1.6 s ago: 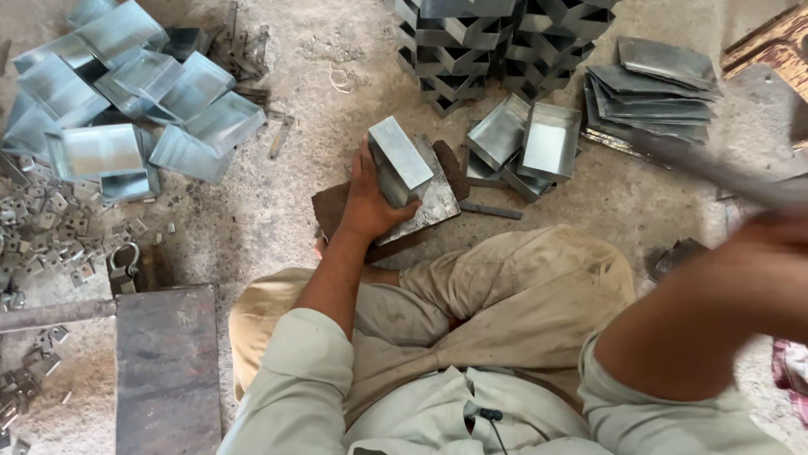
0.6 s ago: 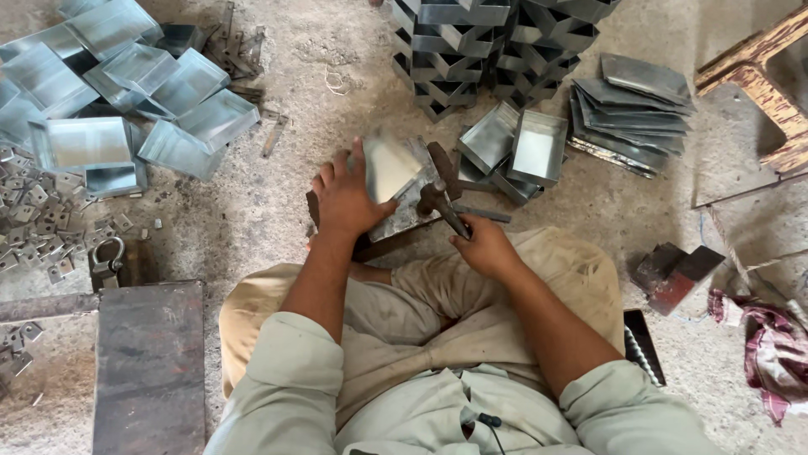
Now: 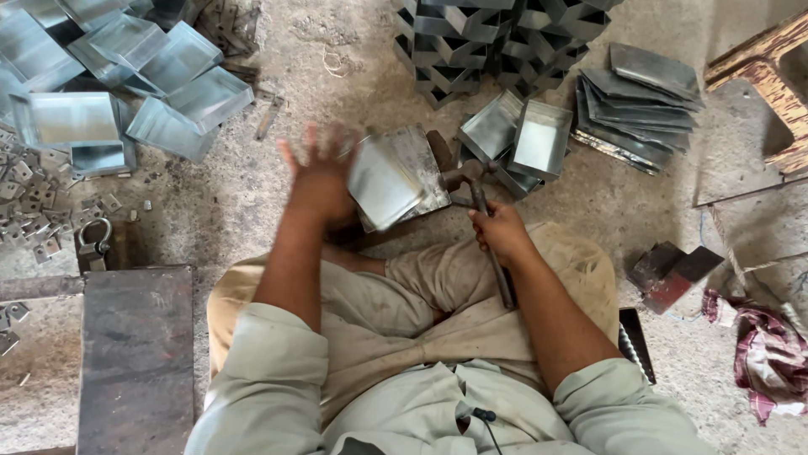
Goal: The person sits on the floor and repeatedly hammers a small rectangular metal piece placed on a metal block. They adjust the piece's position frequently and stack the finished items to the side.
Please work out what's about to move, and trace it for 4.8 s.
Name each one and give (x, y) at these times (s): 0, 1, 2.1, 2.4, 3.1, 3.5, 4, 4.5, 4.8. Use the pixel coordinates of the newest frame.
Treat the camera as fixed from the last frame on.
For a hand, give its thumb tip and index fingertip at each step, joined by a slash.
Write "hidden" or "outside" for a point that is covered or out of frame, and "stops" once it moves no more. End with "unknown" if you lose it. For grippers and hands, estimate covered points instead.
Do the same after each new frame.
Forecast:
hammer: (480, 205) (730, 189) (424, 110) (437, 88) (723, 142) (500, 136) (477, 164) (479, 155) (466, 158)
rectangular sheet metal tray: (384, 182) (388, 175) (421, 156) (425, 155) (393, 161) (387, 167) (382, 170) (379, 195) (379, 192)
left hand: (362, 179)/(353, 115) (393, 164)/(398, 155) (392, 161)/(381, 144) (394, 157)/(385, 145) (361, 151)/(362, 133) (364, 153)/(365, 134) (355, 162)/(352, 151) (361, 172)/(350, 170) (364, 177)/(353, 173)
right hand: (469, 212)/(473, 217) (749, 175)/(732, 182) (454, 136)/(445, 103) (430, 144)/(433, 108) (673, 123)/(701, 109) (508, 172)/(512, 153) (486, 193)/(491, 174) (480, 173)/(487, 163) (471, 190)/(474, 167)

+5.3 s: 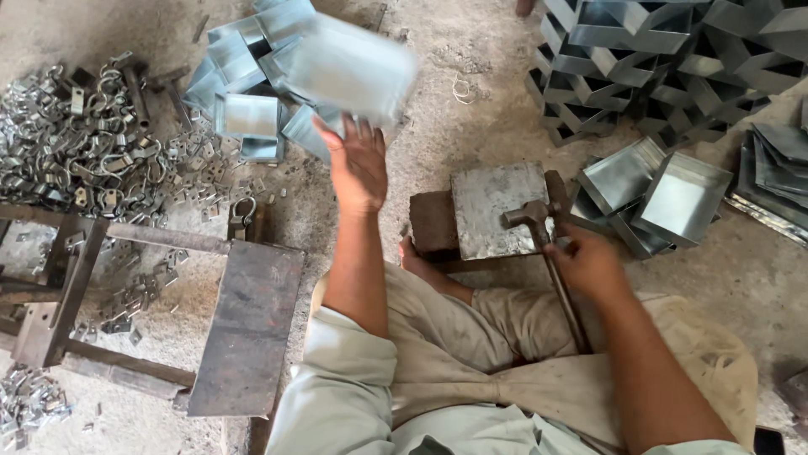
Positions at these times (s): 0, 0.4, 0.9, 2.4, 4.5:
hammer: (545, 243) (532, 240) (532, 240) (549, 197) (555, 192)
rectangular sheet metal tray: (353, 70) (252, 88) stops
rectangular sheet metal tray: (683, 198) (673, 182) (638, 161) (480, 193) (470, 164)
left hand: (334, 138)/(323, 121) (384, 161)/(394, 163) (421, 164)/(425, 171) (460, 187)/(473, 175) (488, 215)/(438, 134)
right hand: (552, 247)/(567, 227) (629, 217)/(656, 193) (650, 194)/(647, 182) (574, 217)/(587, 186) (551, 234)/(566, 197)

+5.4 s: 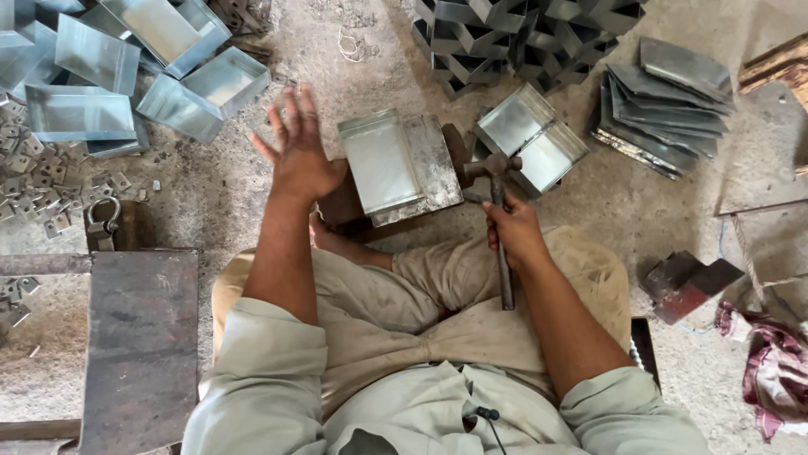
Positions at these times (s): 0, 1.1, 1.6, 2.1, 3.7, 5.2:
hammer: (497, 200) (474, 165) (472, 175) (487, 192) (477, 184) (460, 205)
rectangular sheet metal tray: (380, 162) (407, 169) (400, 176) (399, 171) (372, 201) hidden
left hand: (349, 165)/(310, 91) (388, 167)/(398, 148) (376, 173)/(388, 152) (414, 211)/(382, 137) (384, 181)/(356, 147) (347, 162)/(332, 140)
right hand: (485, 204)/(487, 208) (499, 182)/(511, 143) (479, 202)/(487, 175) (482, 216)/(484, 202) (473, 214)/(481, 188) (538, 169)/(540, 162)

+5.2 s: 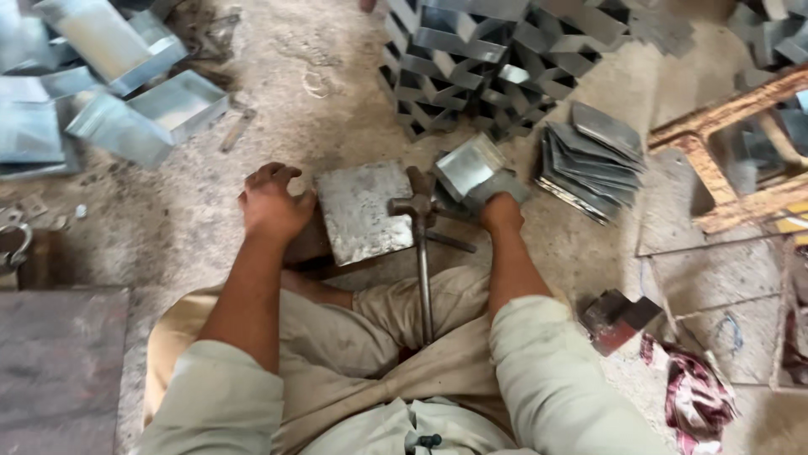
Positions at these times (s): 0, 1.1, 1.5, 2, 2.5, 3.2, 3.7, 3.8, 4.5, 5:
hammer: (419, 238) (467, 186) (523, 185) (410, 198) (436, 226) (544, 174) (435, 197) (450, 201) (538, 191) (437, 211)
rectangular sheet metal tray: (495, 192) (318, 207) (331, 202) (330, 204) (361, 199) (356, 175) (360, 172) (362, 176) (326, 233) (343, 219)
left hand: (313, 194)/(298, 172) (338, 199)/(343, 188) (349, 197)/(353, 190) (349, 197)/(354, 189) (357, 186)/(345, 163) (378, 223)/(319, 142) (377, 221)/(327, 140) (377, 222)/(329, 145) (337, 214)/(310, 187) (345, 241)/(341, 162)
right hand: (491, 206)/(492, 200) (470, 220)/(480, 202) (485, 203)/(492, 186) (430, 218)/(437, 196) (438, 244)/(435, 233) (533, 204)/(540, 198) (440, 240)/(449, 199) (447, 237)/(460, 202) (498, 225)/(516, 203) (434, 233)/(437, 208)

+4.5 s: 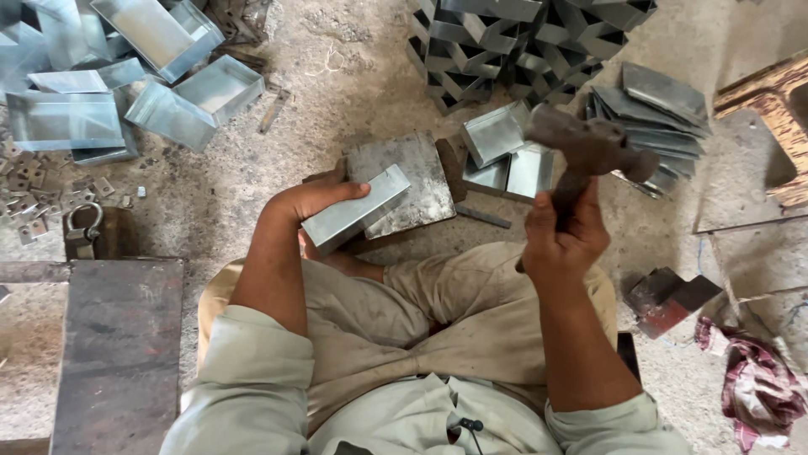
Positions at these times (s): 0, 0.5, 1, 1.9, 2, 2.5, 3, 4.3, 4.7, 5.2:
hammer: (578, 164) (470, 187) (468, 195) (460, 170) (480, 157) (504, 170) (438, 109) (513, 173) (721, 229) (710, 248)
rectangular sheet metal tray: (356, 209) (373, 193) (372, 186) (380, 179) (377, 172) (403, 178) (408, 172) (396, 187) (378, 208) (402, 145)
left hand: (366, 189)/(341, 163) (373, 216)/(369, 136) (347, 190)/(327, 181) (380, 173)/(385, 164) (379, 174)/(384, 164) (377, 181)/(383, 156) (386, 161)/(382, 144) (391, 226)/(372, 140) (389, 204)/(354, 146) (408, 200)/(368, 119)
right hand: (528, 199)/(550, 176) (464, 208)/(467, 183) (463, 209)/(462, 196) (472, 196)/(482, 166) (482, 191)/(497, 160) (500, 194)/(514, 168) (475, 148)/(471, 116) (508, 201)/(516, 181) (689, 244)/(721, 214) (643, 216)/(658, 190)

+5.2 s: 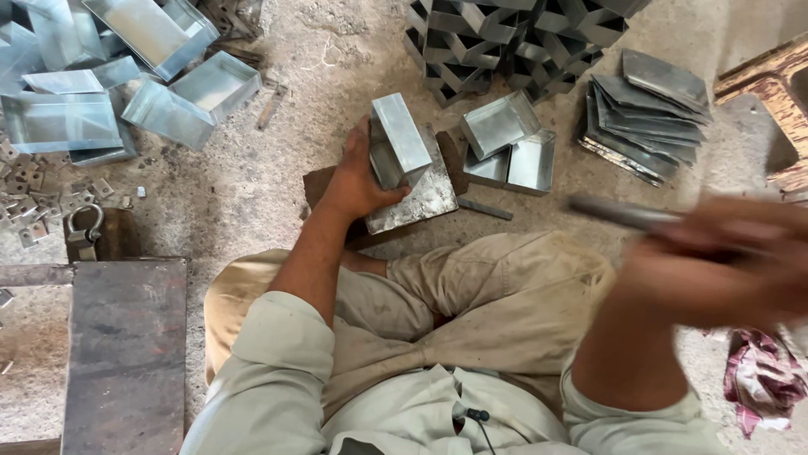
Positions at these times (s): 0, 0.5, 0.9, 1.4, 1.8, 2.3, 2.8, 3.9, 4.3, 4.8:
hammer: (707, 234) (510, 163) (555, 155) (451, 171) (450, 182) (457, 206) (457, 206) (454, 197) (553, 134) (475, 147)
rectangular sheet metal tray: (398, 139) (396, 143) (370, 190) (357, 195) (350, 195) (92, 47) stops
rectangular sheet metal tray: (500, 124) (500, 124) (500, 124) (500, 124) (500, 124) (505, 126) (511, 122) (376, 152) (373, 164) (371, 168)
left hand: (406, 194)/(364, 114) (406, 194)/(362, 115) (373, 180)/(342, 133) (359, 178)/(337, 151) (355, 209)/(331, 137) (315, 150)/(291, 120) (339, 162)/(322, 139) (341, 153)/(343, 129) (378, 159)/(387, 150) (376, 161)/(386, 152)
right hand: (638, 204)/(653, 177) (493, 195)/(509, 161) (533, 191)/(548, 173) (449, 197)/(459, 164) (446, 200)/(449, 182) (504, 153)/(520, 134) (479, 159)/(489, 137) (451, 218)/(469, 189) (542, 164)/(556, 151) (483, 168)/(500, 133)

